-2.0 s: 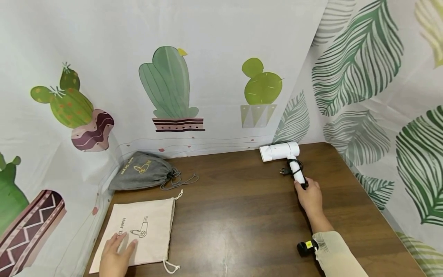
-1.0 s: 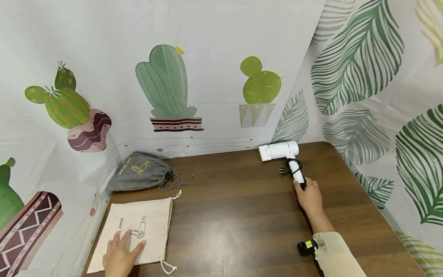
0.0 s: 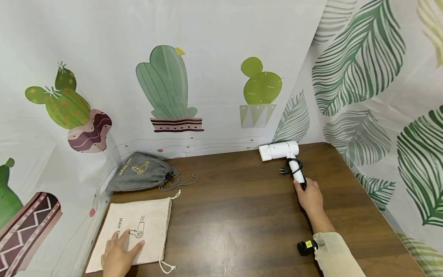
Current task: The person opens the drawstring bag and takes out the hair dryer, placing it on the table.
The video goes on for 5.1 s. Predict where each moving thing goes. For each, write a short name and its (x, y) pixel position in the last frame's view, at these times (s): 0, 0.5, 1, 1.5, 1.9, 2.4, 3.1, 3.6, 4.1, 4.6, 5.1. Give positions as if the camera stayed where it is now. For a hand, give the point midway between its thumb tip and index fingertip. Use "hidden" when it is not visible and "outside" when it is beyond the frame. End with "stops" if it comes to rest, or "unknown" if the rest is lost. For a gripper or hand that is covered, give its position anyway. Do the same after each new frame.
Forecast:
left hand: (137, 237) (133, 235) (132, 218) (127, 207) (127, 198) (132, 193) (141, 191) (139, 191) (141, 189) (143, 189) (147, 185)

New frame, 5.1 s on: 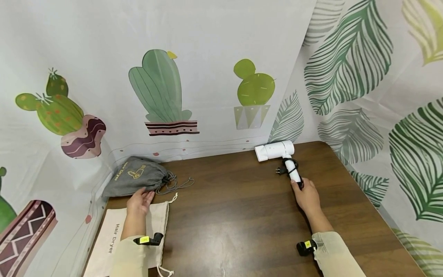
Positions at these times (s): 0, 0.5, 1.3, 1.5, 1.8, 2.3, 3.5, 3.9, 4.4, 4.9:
gray drawstring bag: (136, 176) (137, 176) (137, 176) (139, 175) (141, 174) (146, 173) (160, 173) (166, 172) (173, 173) (180, 174)
left hand: (144, 189) (146, 189) (146, 187) (148, 186) (151, 185) (155, 185) (165, 189) (170, 190) (176, 191) (181, 193)

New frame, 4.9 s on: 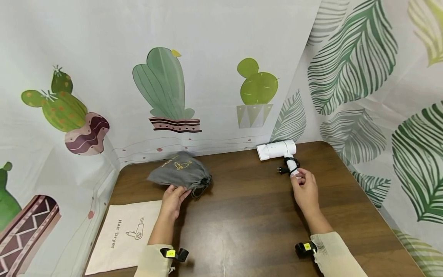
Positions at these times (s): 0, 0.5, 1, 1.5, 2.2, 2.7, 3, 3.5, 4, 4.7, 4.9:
gray drawstring bag: (182, 172) (189, 173) (198, 176) (206, 178) (206, 179) (206, 179) (206, 179) (208, 179) (213, 180) (219, 180) (220, 180)
left hand: (183, 191) (191, 192) (201, 193) (206, 198) (206, 201) (212, 198) (213, 197) (212, 201) (216, 196) (220, 199) (221, 198)
right hand: (298, 173) (284, 172) (270, 177) (256, 181) (239, 189) (231, 192) (232, 194) (233, 196) (235, 199) (238, 202) (239, 202)

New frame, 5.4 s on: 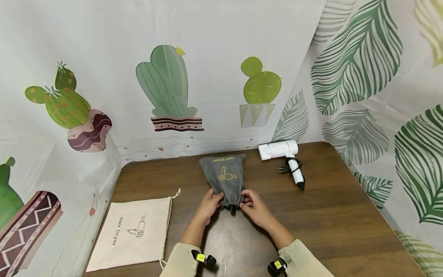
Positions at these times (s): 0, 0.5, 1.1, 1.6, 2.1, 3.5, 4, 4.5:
left hand: (225, 191) (226, 187) (220, 192) (227, 199) stops

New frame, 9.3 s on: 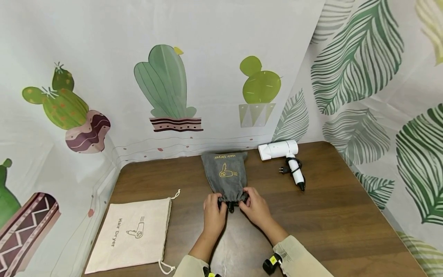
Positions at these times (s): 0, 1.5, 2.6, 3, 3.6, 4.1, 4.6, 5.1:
right hand: (243, 197) (246, 196) (247, 194) (248, 194) (250, 193) stops

